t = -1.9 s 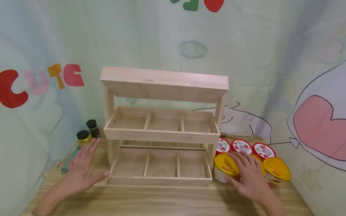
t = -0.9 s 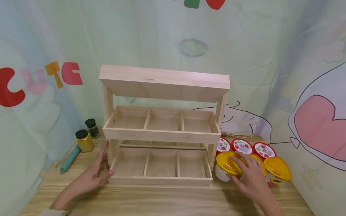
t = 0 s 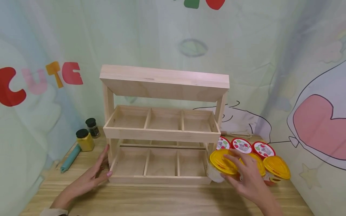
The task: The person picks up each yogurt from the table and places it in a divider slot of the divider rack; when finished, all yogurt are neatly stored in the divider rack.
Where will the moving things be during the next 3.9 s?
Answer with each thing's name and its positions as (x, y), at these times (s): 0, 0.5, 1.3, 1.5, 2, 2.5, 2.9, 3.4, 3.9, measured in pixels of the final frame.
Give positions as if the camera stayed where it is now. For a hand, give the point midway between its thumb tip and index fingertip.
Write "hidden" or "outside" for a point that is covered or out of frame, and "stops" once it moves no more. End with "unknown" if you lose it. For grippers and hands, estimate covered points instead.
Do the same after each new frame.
yellow-lidded yogurt cup: (221, 165) (205, 163) (181, 160) (174, 160) (163, 159) (151, 157) (144, 157) (135, 156) (130, 159)
right hand: (215, 166) (200, 164) (176, 161) (170, 161) (159, 160) (147, 159) (141, 158) (131, 157) (126, 162)

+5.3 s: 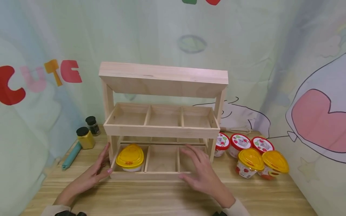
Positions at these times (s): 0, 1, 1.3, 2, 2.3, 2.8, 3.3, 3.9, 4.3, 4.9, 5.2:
yellow-lidded yogurt cup: (249, 163) (249, 163) (249, 163) (248, 162) (248, 162) (247, 163) (245, 161) (237, 161) (228, 162) (215, 161) (207, 160)
right hand: (173, 162) (210, 159) (222, 156) (236, 160) (238, 161) (239, 161) (236, 159) (229, 159) (220, 160) (208, 159) (201, 158)

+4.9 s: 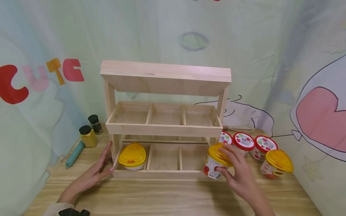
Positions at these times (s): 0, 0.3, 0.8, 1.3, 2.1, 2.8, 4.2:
yellow-lidded yogurt cup: (217, 160) (210, 159) (196, 156) (181, 153) (167, 156) stops
right hand: (210, 158) (203, 157) (190, 154) (175, 153) (160, 161) (173, 161) (225, 159)

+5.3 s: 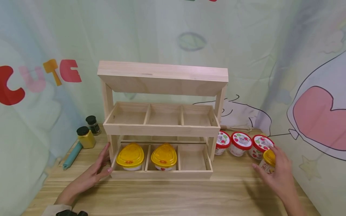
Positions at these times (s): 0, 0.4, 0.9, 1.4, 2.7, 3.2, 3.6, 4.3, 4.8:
yellow-lidded yogurt cup: (271, 163) (272, 163) (273, 162) (272, 162) (257, 157) (246, 155) (235, 156) (217, 156) (207, 154)
right hand: (253, 155) (257, 155) (260, 157) (263, 158) (245, 156) (235, 154) (225, 155) (207, 156) (198, 154)

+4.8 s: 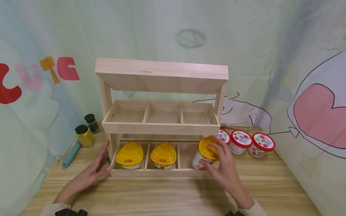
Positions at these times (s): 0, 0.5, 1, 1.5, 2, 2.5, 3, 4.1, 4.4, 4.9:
yellow-lidded yogurt cup: (207, 153) (200, 154) (196, 155) stops
right hand: (197, 153) (190, 154) (185, 157) (185, 157) (191, 159) (201, 159) (212, 150) (212, 140) stops

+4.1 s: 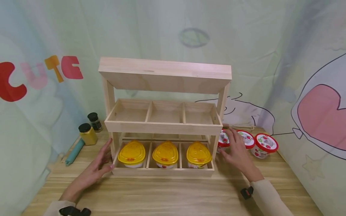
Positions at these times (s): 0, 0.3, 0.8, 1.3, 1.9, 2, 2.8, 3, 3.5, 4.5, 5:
red-lidded yogurt cup: (224, 140) (224, 140) (224, 140) (223, 141) (224, 139) (225, 138) (237, 129) (238, 127) (241, 121) (232, 111) (212, 108)
right hand: (214, 140) (214, 140) (212, 141) (211, 141) (215, 137) (217, 137) (230, 131) (232, 129) (235, 124) (226, 113) (207, 110)

